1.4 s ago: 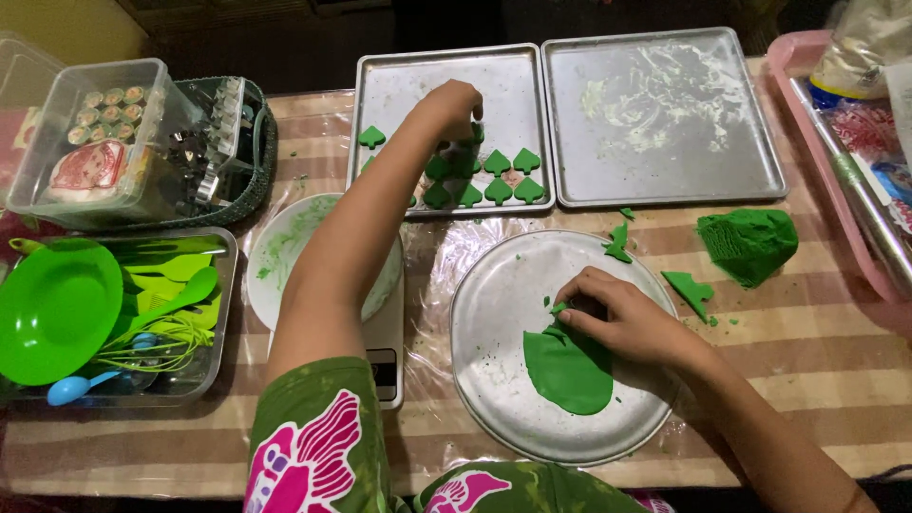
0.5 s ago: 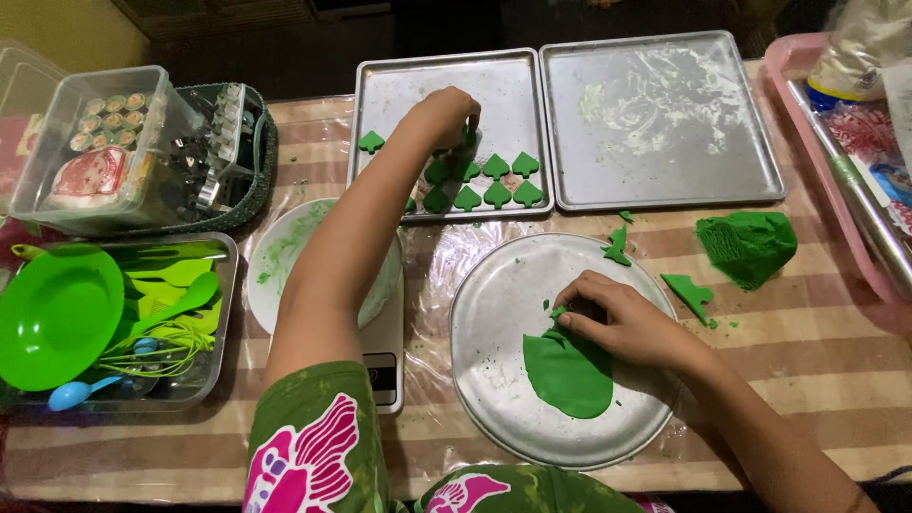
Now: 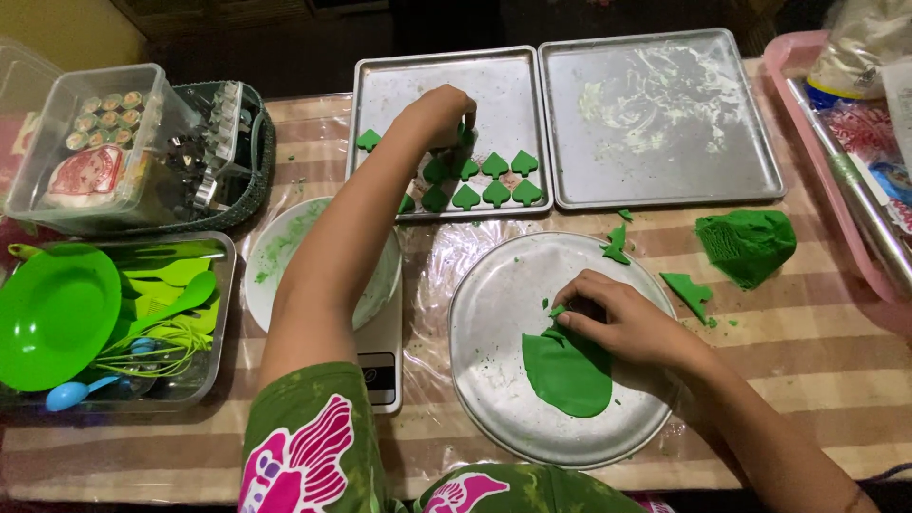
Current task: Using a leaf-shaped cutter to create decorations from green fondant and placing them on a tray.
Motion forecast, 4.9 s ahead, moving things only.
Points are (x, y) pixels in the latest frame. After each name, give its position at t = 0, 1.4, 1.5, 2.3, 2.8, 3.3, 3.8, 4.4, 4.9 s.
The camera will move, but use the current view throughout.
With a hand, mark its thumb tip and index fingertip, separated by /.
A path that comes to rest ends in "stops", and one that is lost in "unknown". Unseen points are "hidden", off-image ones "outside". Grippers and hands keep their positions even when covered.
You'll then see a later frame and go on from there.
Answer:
small metal leaf-shaped cutter: (559, 325) (580, 321) (578, 319) (539, 356) (532, 353) stops
left hand: (442, 127)/(468, 128) (547, 332)/(561, 310) (546, 329)/(556, 316) (502, 317)/(506, 310) (509, 339)/(510, 329) (513, 361)/(515, 338) (522, 368)/(518, 342) (522, 364)/(517, 351) (520, 364)/(519, 352)
right hand: (561, 319)/(556, 313) (589, 339)/(576, 307) (592, 345)/(579, 307) (537, 367)/(530, 338) (524, 362)/(532, 341) (555, 349)/(552, 335) (547, 352)/(549, 343) (546, 361)/(555, 346) (549, 362)/(558, 349)

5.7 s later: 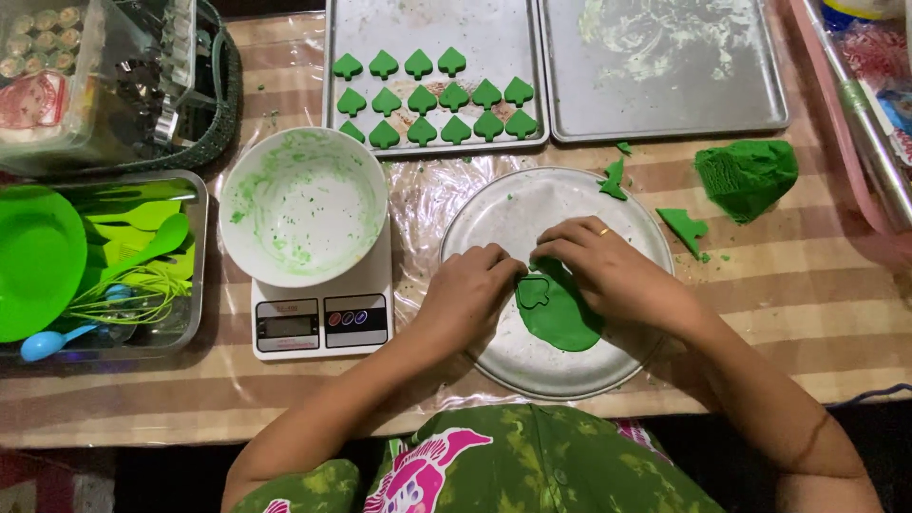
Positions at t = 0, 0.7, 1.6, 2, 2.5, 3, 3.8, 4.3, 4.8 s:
small metal leaf-shaped cutter: (533, 292) (533, 292) (533, 292) (532, 291) (536, 289) (542, 288) (542, 257) (575, 218) (586, 217)
green fondant leaf: (533, 292) (533, 292) (533, 292) (533, 292) (533, 292) hidden hidden (534, 293) (506, 40)
left hand: (513, 284)/(520, 274) (512, 282)/(522, 267) (518, 277)/(531, 268) (532, 302)/(532, 256) (539, 306)/(534, 274) (541, 296)/(539, 273) (547, 285)/(535, 234) (530, 304)/(539, 284) (504, 29)/(508, 36)
right hand: (574, 272)/(536, 255) (553, 279)/(527, 250) (548, 273)/(531, 258) (551, 259)/(546, 252) (553, 253)/(549, 244) (553, 254)/(552, 244) (556, 255)/(537, 227) (589, 214)/(577, 197) (595, 217)/(584, 205)

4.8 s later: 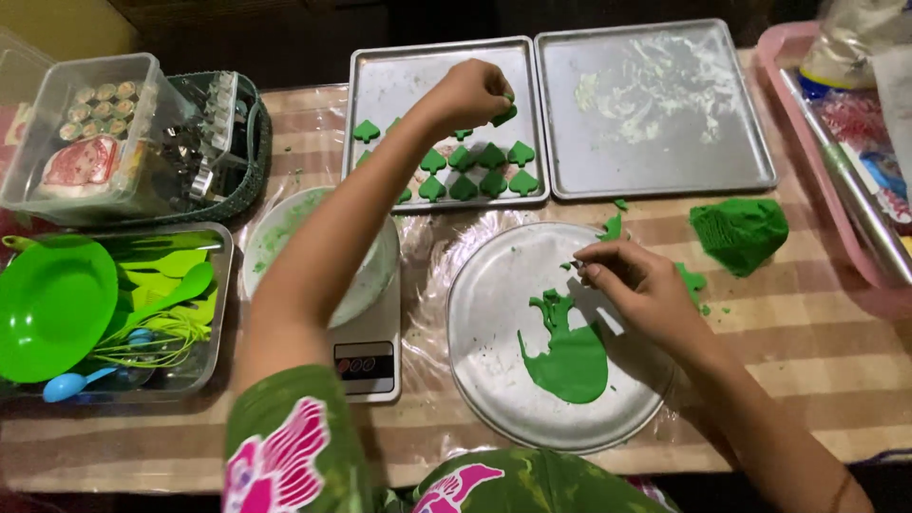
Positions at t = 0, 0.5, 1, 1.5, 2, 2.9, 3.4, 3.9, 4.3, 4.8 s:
small metal leaf-shaped cutter: (580, 269) (578, 274) (578, 278) (579, 280) (578, 282) (593, 274) (575, 342) (583, 347) (575, 349) (570, 348)
green fondant leaf: (504, 113) (500, 120) (501, 119) (495, 123) stops
left hand: (503, 103)/(507, 108) (470, 121)/(479, 116) (500, 107)/(505, 110) (472, 111)/(475, 111) (473, 118)/(478, 117) (522, 110)/(521, 96) (543, 331)/(550, 311) (553, 357)/(548, 341) (540, 344)/(541, 330) (541, 354)/(540, 341)
right hand: (589, 270)/(578, 258) (585, 277)/(572, 267) (585, 278)/(571, 269) (583, 282)/(568, 273) (576, 292)/(567, 271) (606, 274)/(591, 261) (581, 353)/(565, 342) (590, 368)/(588, 328) (579, 368)/(577, 333) (575, 366)/(574, 334)

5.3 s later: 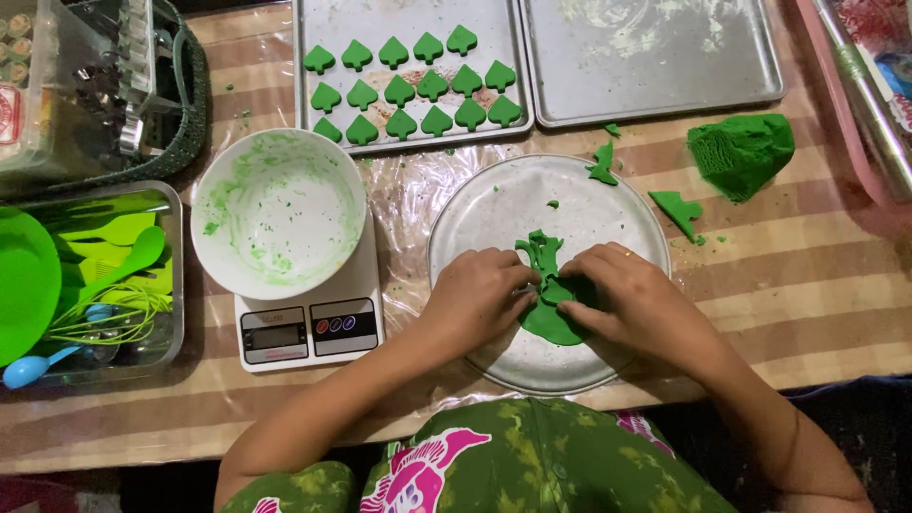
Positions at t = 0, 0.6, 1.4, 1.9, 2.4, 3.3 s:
ragged green fondant scrap: (540, 249) (540, 249) (540, 249) (540, 249) (546, 270) (614, 233)
left hand: (532, 299)/(530, 287) (533, 299)/(533, 290) (541, 298)/(536, 295) (539, 296)/(535, 295) (514, 273)/(564, 246) (575, 249)/(571, 233)
right hand: (563, 307)/(562, 277) (560, 304)/(564, 279) (557, 309)/(567, 280) (562, 307)/(568, 283) (596, 259)/(591, 236) (626, 232)/(618, 210)

